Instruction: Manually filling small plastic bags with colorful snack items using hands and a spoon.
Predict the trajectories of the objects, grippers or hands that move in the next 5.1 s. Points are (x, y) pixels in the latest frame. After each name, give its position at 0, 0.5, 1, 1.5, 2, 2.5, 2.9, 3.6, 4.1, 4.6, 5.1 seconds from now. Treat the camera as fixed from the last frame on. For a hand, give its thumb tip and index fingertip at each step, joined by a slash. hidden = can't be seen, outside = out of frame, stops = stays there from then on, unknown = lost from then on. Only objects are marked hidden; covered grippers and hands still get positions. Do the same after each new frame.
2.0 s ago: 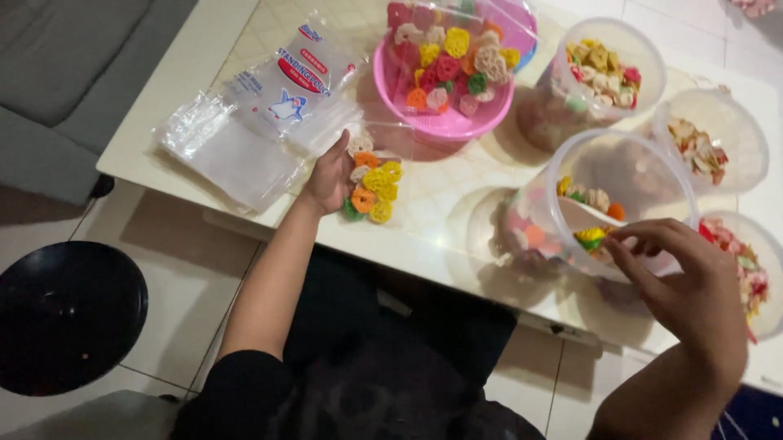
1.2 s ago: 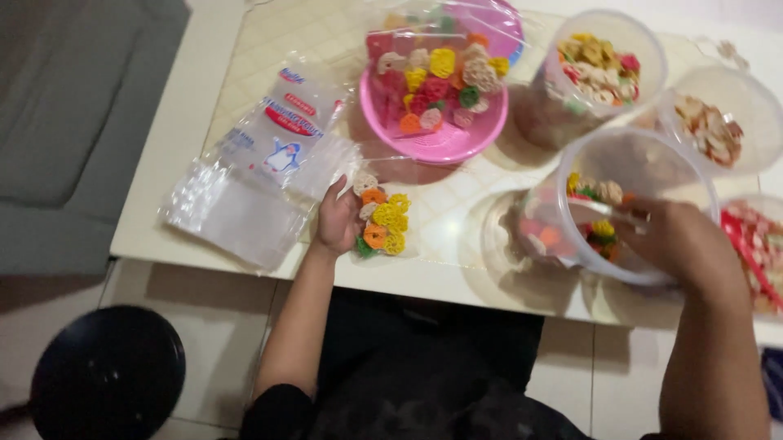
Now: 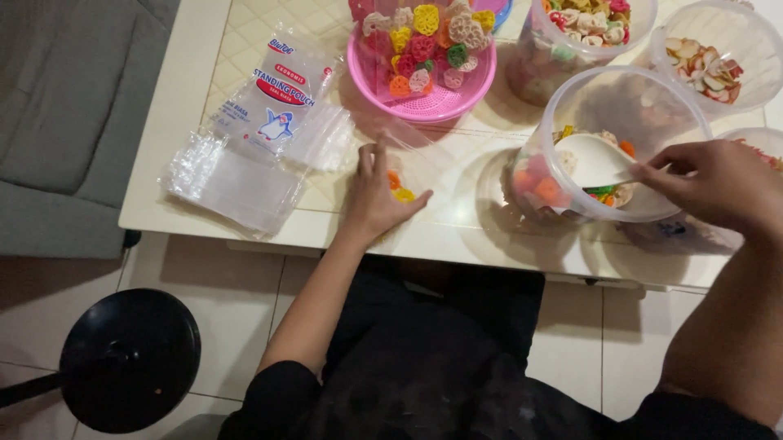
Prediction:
white plastic spoon: (604, 165) (613, 157) (481, 184) (616, 137) (572, 181) (573, 175) (622, 141) (584, 180) (579, 168) (618, 145) (495, 166)
small clear bag of colorful snacks: (398, 186) (412, 217) (409, 213) (399, 201) (400, 197) (398, 198) (398, 198) (410, 196) (407, 195) (417, 203) (426, 209)
left hand: (429, 195)/(380, 132) (441, 249)/(423, 158) (440, 243)/(421, 151) (426, 227)/(400, 141) (427, 223)/(398, 140) (425, 224)/(393, 142) (425, 223)/(395, 142) (433, 226)/(407, 141) (433, 223)/(405, 139) (443, 232)/(420, 143) (453, 239)/(425, 146)
right hand: (632, 169)/(648, 180) (649, 166)/(665, 178) (506, 188)/(526, 193) (643, 152)/(657, 155) (580, 182)/(610, 189) (576, 179)/(606, 186) (650, 140)/(659, 147) (594, 183)/(603, 182) (596, 173)/(608, 179) (651, 155)/(660, 170) (522, 173)/(546, 187)

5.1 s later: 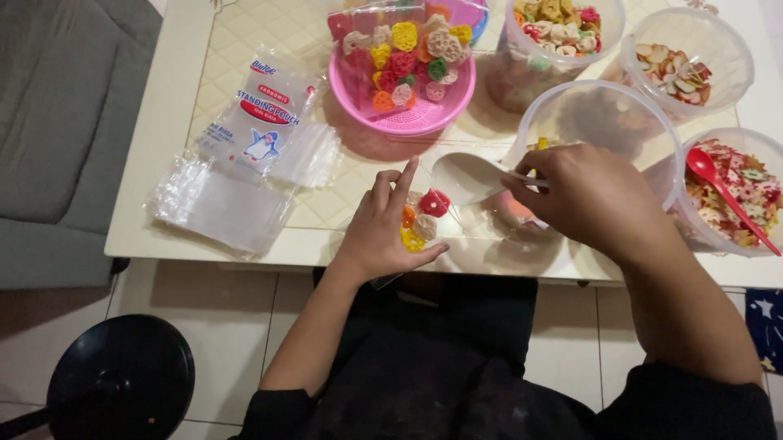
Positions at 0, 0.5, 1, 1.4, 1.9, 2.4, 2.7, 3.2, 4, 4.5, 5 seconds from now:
white plastic spoon: (483, 177) (589, 159) (583, 179) stops
small clear bag of colorful snacks: (418, 222) (398, 204) (393, 196) (386, 225) (370, 233) stops
left hand: (446, 251)/(414, 160) (427, 226)/(377, 147) (428, 218)/(357, 144) (365, 180)/(368, 178) (354, 186)/(354, 183) (356, 189)/(354, 185) (357, 191)/(354, 186) (359, 192)/(356, 187) (349, 180)/(354, 184) (343, 180)/(352, 183) (343, 180)/(352, 183)
right hand: (510, 183)/(534, 195) (623, 176)/(623, 170) (435, 211)/(444, 185) (386, 170)/(387, 174) (364, 182)/(368, 183) (360, 187)/(365, 186) (362, 188)/(366, 187) (365, 190)/(369, 187) (368, 182)/(368, 184) stops

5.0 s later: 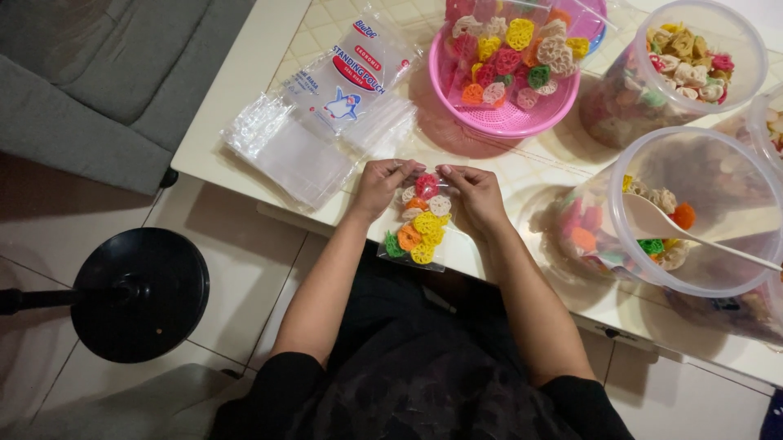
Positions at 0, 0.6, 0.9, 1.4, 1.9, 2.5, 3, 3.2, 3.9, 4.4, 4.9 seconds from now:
small clear bag of colorful snacks: (420, 219) (419, 220) (417, 222) (423, 219) (422, 220) (423, 227) (434, 200) (432, 195) (432, 171) (467, 60) (546, 51)
left hand: (415, 160)/(422, 165) (426, 166)/(424, 164) (429, 170)/(426, 165) (416, 158)/(423, 166) (432, 173)/(430, 168) (431, 183)/(428, 172) (438, 188)/(435, 168) (434, 181)/(430, 160) (436, 181)/(426, 155) (461, 81)/(440, 51) (539, 65)/(529, 44)
right hand: (442, 166)/(439, 167) (443, 166)/(439, 170) (441, 168)/(436, 174) (447, 163)/(442, 169) (439, 171)/(441, 171) (432, 182)/(436, 177) (455, 158)/(456, 163) (446, 166)/(448, 160) (417, 188)/(439, 179) (419, 204)/(435, 178) (429, 194)/(435, 184)

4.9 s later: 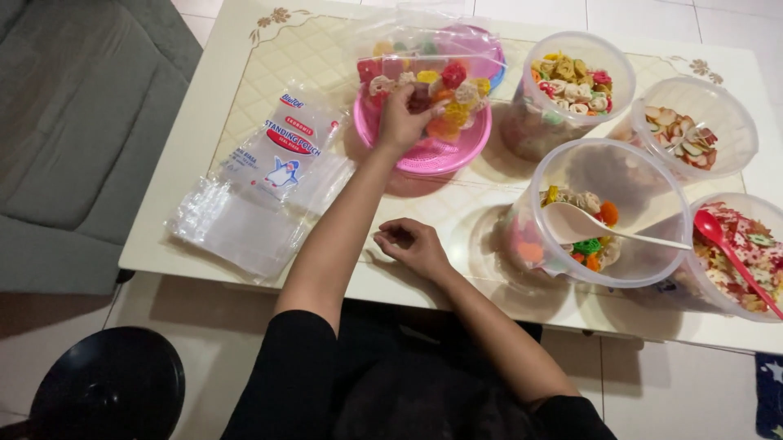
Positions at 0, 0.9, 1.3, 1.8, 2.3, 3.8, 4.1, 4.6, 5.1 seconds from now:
small clear bag of colorful snacks: (449, 98) (443, 108) (449, 110) (438, 115) (440, 116) (450, 113) (448, 112) (438, 116) (440, 117)
left hand: (446, 110)/(433, 94) (436, 130)/(411, 89) (440, 123)/(417, 100) (407, 104)/(383, 80) (432, 127)/(409, 111) (425, 133)/(427, 121) (401, 106)/(384, 83) (381, 99)/(373, 97) (399, 116)/(391, 103)
right hand: (376, 242)/(380, 231) (379, 238)/(381, 231) (384, 229)/(385, 224) (399, 235)/(401, 228) stops

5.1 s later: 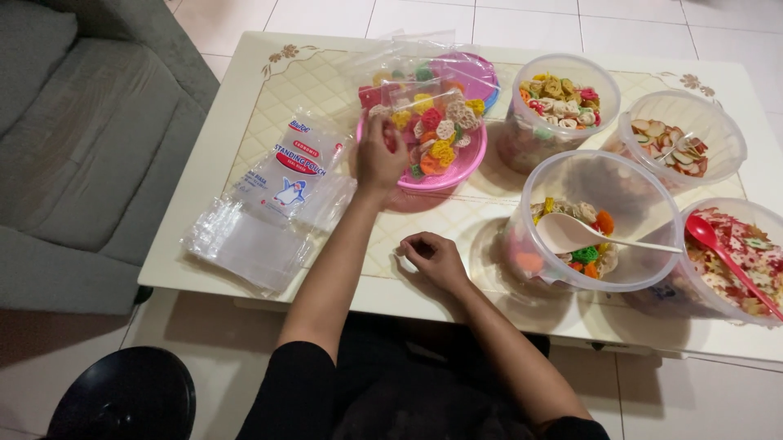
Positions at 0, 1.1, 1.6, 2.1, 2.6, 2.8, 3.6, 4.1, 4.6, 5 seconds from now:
small clear bag of colorful snacks: (434, 136) (433, 136) (442, 125) (440, 130) (450, 133) (451, 132) (431, 146) stops
left hand: (396, 136)/(389, 124) (412, 138)/(404, 129) (439, 153)/(428, 135) (431, 154)/(406, 124) (435, 123)/(440, 117) (434, 133)/(427, 118) (289, 267)/(241, 242) (288, 274)/(234, 245) (273, 257)/(235, 236) (270, 260)/(232, 237)
right hand: (402, 246)/(402, 244) (400, 246)/(401, 244) (401, 244)/(402, 243) (400, 246)/(401, 243) (402, 244)/(402, 241) (402, 244)/(403, 241) (350, 244)/(346, 224) (322, 224)/(307, 204) (299, 223)/(270, 207) (277, 208)/(266, 204)

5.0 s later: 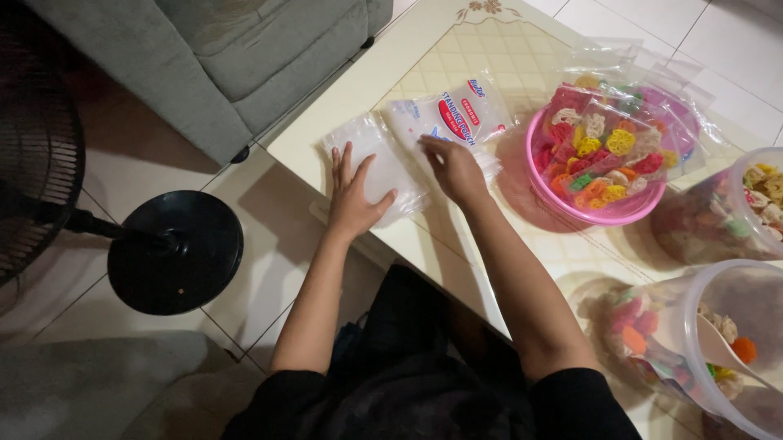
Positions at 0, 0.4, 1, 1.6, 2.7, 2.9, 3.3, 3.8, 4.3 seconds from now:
pouch pack with penguin label: (448, 128) (432, 131) (426, 142) (427, 141) (427, 142) (428, 142) (428, 141) (429, 142) (439, 143)
small empty clear plastic bag: hidden hidden hidden hidden (460, 182) (468, 193) (459, 184) (461, 186) (537, 290)
left hand: (396, 196)/(373, 158) (398, 194)/(378, 154) (422, 127)/(394, 86) (431, 129)/(404, 111) (415, 117)/(407, 103) (415, 118)/(407, 104) (410, 115)/(407, 104) (407, 119)/(407, 107) (434, 127)/(434, 99)
right hand: (426, 153)/(418, 144) (417, 153)/(410, 144) (444, 187)/(444, 169) (475, 177)/(505, 160) (468, 194)/(462, 190) (480, 205)/(473, 204) (461, 183)/(460, 183) (471, 195)/(462, 189) (554, 276)/(558, 271)

